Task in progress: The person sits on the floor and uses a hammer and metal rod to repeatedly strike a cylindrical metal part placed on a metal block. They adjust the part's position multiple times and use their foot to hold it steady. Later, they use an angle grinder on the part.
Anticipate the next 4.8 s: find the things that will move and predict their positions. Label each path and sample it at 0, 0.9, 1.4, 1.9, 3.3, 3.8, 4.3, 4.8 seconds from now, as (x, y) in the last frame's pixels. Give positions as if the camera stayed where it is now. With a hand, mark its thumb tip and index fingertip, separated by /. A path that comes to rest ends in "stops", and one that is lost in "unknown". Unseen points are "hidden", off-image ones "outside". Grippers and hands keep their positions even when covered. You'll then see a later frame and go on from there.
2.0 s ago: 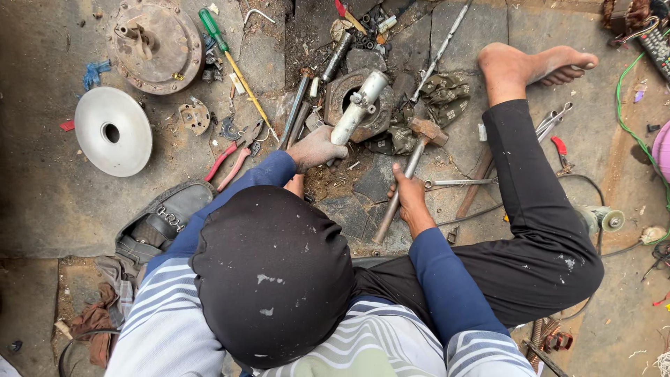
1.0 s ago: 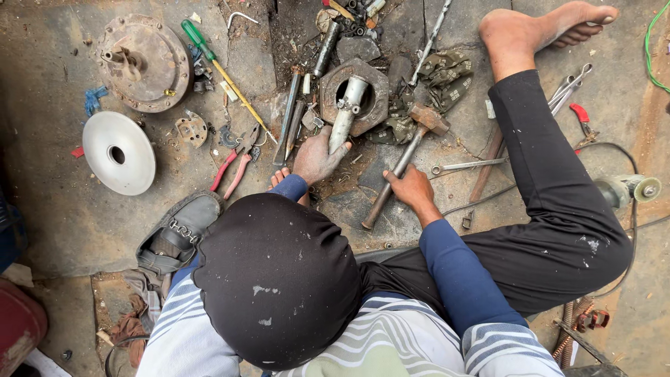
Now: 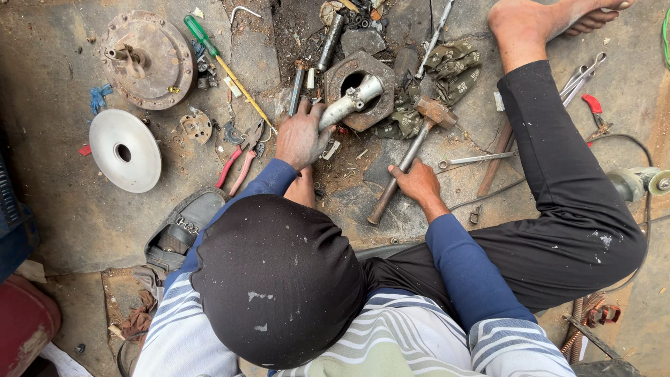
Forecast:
silver cylindrical metal part: (349, 103) (349, 101) (356, 119) (372, 126) (357, 110) (355, 109) (349, 100) (347, 98)
left hand: (334, 129)/(321, 108) (333, 123)/(321, 106) (340, 146)/(336, 126) (353, 149)/(350, 129) (341, 133)/(327, 110) (342, 131)/(327, 116) (335, 120)/(322, 113) (328, 113)/(322, 118)

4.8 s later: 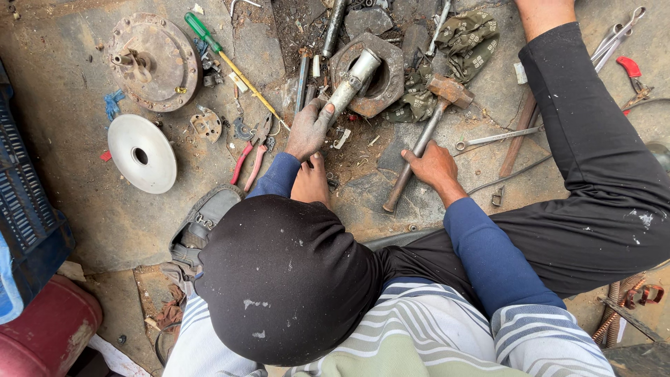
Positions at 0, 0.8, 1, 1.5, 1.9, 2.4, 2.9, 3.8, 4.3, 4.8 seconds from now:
silver cylindrical metal part: (350, 85) (354, 84) (359, 86) (359, 87) (353, 87) (336, 96) (281, 98) outside (234, 26) (338, 46)
rusty hammer with metal handle: (429, 129) (430, 127) (430, 127) (429, 124) (426, 125) (432, 107) (456, 110) (508, 57) stops
angle grinder: (660, 156) (660, 156) (660, 156) (660, 156) (660, 156) (660, 156) (660, 156) (660, 156) outside outside
left hand: (331, 104)/(327, 108) (336, 116)/(321, 93) (338, 119)/(327, 94) (345, 121)/(327, 97) (344, 119)/(324, 106) (333, 133)/(314, 123) (283, 137)/(265, 124) (166, 20)/(129, 8) (230, 91)/(203, 59) (344, 113)/(323, 91)
right hand: (404, 155)/(423, 156) (404, 153)/(423, 154) (403, 153)/(422, 154) (402, 151)/(421, 152) (405, 147)/(418, 147) (421, 125)/(432, 129) (452, 137)/(472, 128) outside (653, 146)/outside outside

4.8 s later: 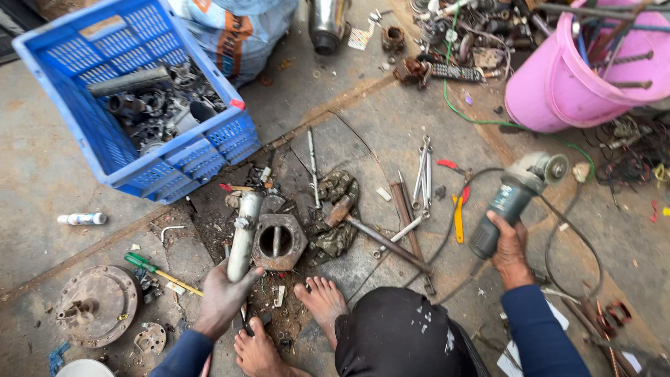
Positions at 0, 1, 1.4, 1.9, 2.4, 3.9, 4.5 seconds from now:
silver cylindrical metal part: (244, 236) (319, 225) (334, 228) (302, 237) (297, 243) stops
angle grinder: (513, 201) (376, 196) (378, 198) (347, 216) (340, 231) (332, 231) (333, 233)
left hand: (259, 271)/(244, 266) (360, 247)/(349, 242) (360, 248)/(344, 248) (308, 259)/(292, 262) stops
right hand: (493, 212)/(494, 204) (406, 191)/(363, 189) (409, 188)/(373, 198) (351, 226)/(355, 216) (342, 244)/(354, 216) (334, 240)/(350, 210) (333, 241)/(350, 209)

